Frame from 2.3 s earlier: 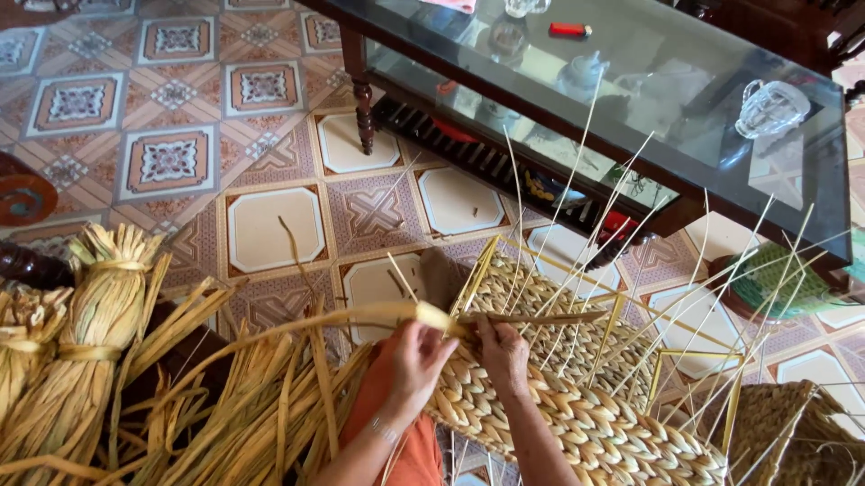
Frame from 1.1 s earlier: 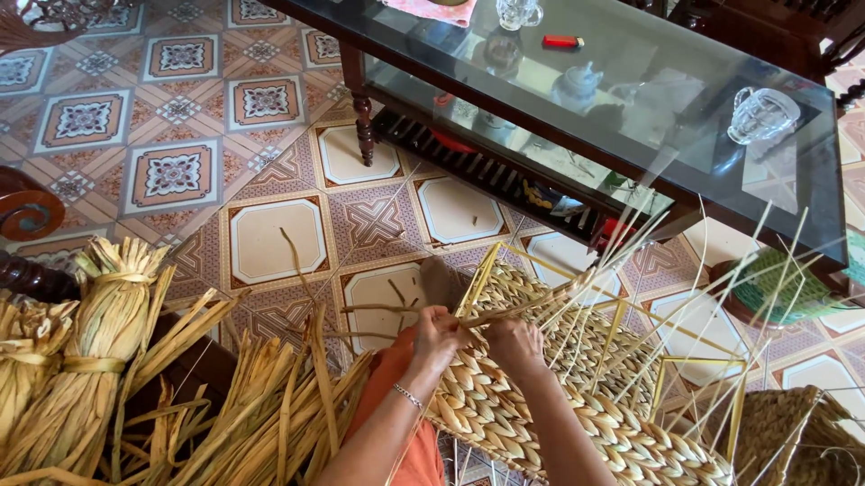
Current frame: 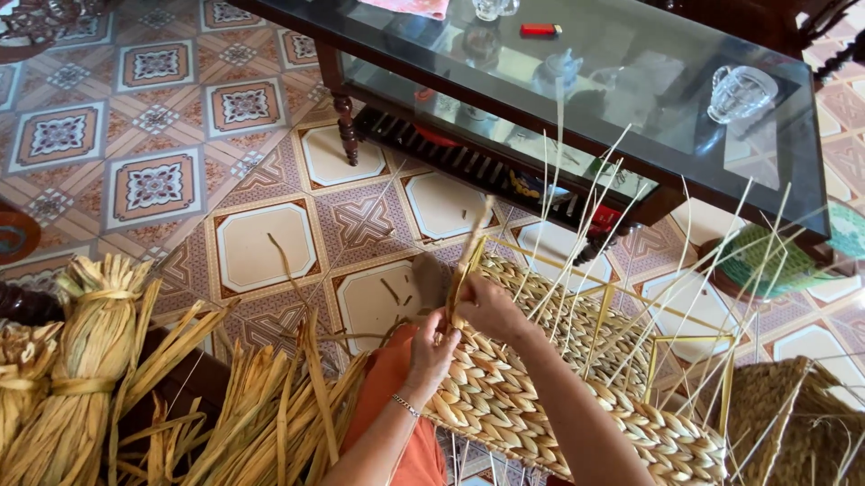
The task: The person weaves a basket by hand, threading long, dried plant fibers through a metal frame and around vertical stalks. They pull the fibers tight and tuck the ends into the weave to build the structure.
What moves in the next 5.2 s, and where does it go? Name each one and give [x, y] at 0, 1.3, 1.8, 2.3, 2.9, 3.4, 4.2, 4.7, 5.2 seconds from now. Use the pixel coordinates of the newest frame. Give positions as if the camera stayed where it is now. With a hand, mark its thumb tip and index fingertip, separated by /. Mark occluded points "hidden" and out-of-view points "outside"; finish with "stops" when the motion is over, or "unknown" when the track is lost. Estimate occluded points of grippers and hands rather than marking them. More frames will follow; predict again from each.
long dried fiber strand: [466, 263] [503, 393] [521, 424] [508, 398] [513, 403] [552, 369] [590, 347] [628, 376] [627, 416]
left hand: [461, 331]/[457, 317] [464, 318]/[468, 315] [480, 326]/[482, 325] [478, 336]/[470, 334] [477, 319]/[479, 302] [484, 326]/[479, 333] [510, 341]/[492, 342] [471, 334]/[483, 334] [499, 320]/[503, 278]
right hand: [464, 311]/[465, 303] [520, 383]/[527, 400] [490, 331]/[493, 326] [509, 334]/[524, 344] [511, 366]/[516, 359] [561, 367]/[570, 377] [576, 348]/[627, 371] [511, 335]/[542, 329] [531, 369]/[536, 378]

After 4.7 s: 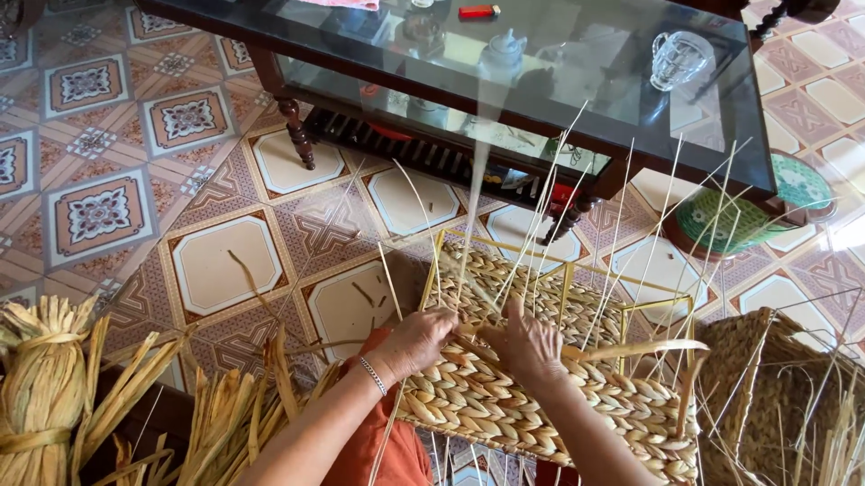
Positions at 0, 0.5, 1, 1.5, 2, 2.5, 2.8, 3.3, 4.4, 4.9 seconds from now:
long dried fiber strand: [595, 354] [599, 392] [591, 385] [570, 371] [579, 423] [548, 418] [542, 415] [542, 404] [570, 417] [570, 412]
thin brown fiber strand: [284, 382] [284, 382] [284, 382] [284, 382] [284, 382] [284, 382] [284, 382] [218, 422] [251, 303] [251, 303]
left hand: [439, 331]/[450, 330] [466, 313]/[465, 271] [457, 340]/[474, 341] [477, 319]/[481, 320] [470, 328]/[469, 322] [394, 312]/[395, 301] [267, 406]/[253, 398] [218, 426]/[216, 437] [464, 323]/[459, 313] [451, 346]/[455, 338]
right hand: [479, 327]/[509, 317] [502, 358]/[509, 366] [513, 316]/[516, 319] [520, 332]/[525, 334] [491, 342]/[513, 348] [514, 362]/[532, 366] [517, 358]/[535, 362] [515, 362]/[534, 360] [785, 327]/[767, 332] [466, 347]/[485, 345]

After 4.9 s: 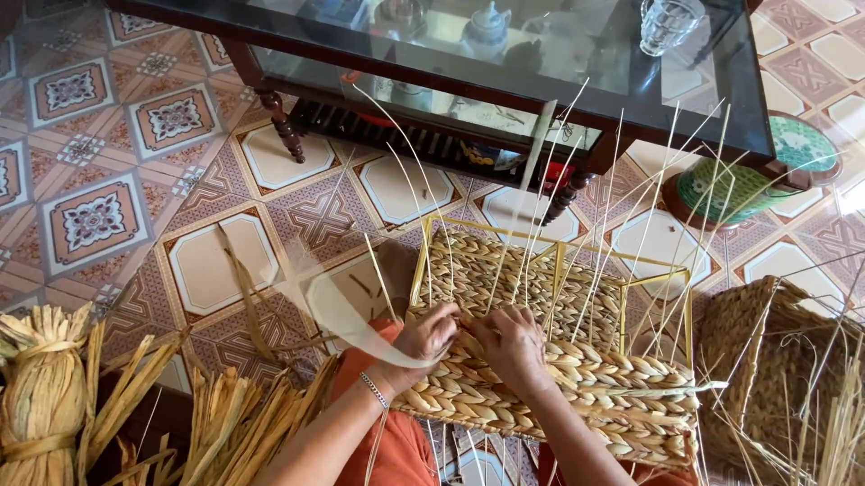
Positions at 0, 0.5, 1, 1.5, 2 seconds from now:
long dried fiber strand: [574, 392] [577, 391] [563, 354] [622, 315] [615, 360]
pale dried fiber strand: [622, 392] [625, 391] [636, 380] [657, 349] [621, 386]
left hand: [451, 332]/[454, 324] [462, 314]/[460, 307] [472, 311]/[476, 322] [502, 348]/[479, 331] [470, 329]/[471, 328]
right hand: [467, 332]/[486, 329] [483, 330]/[492, 325] [541, 346]/[549, 358] [539, 317]/[551, 324] [506, 326]/[527, 327]

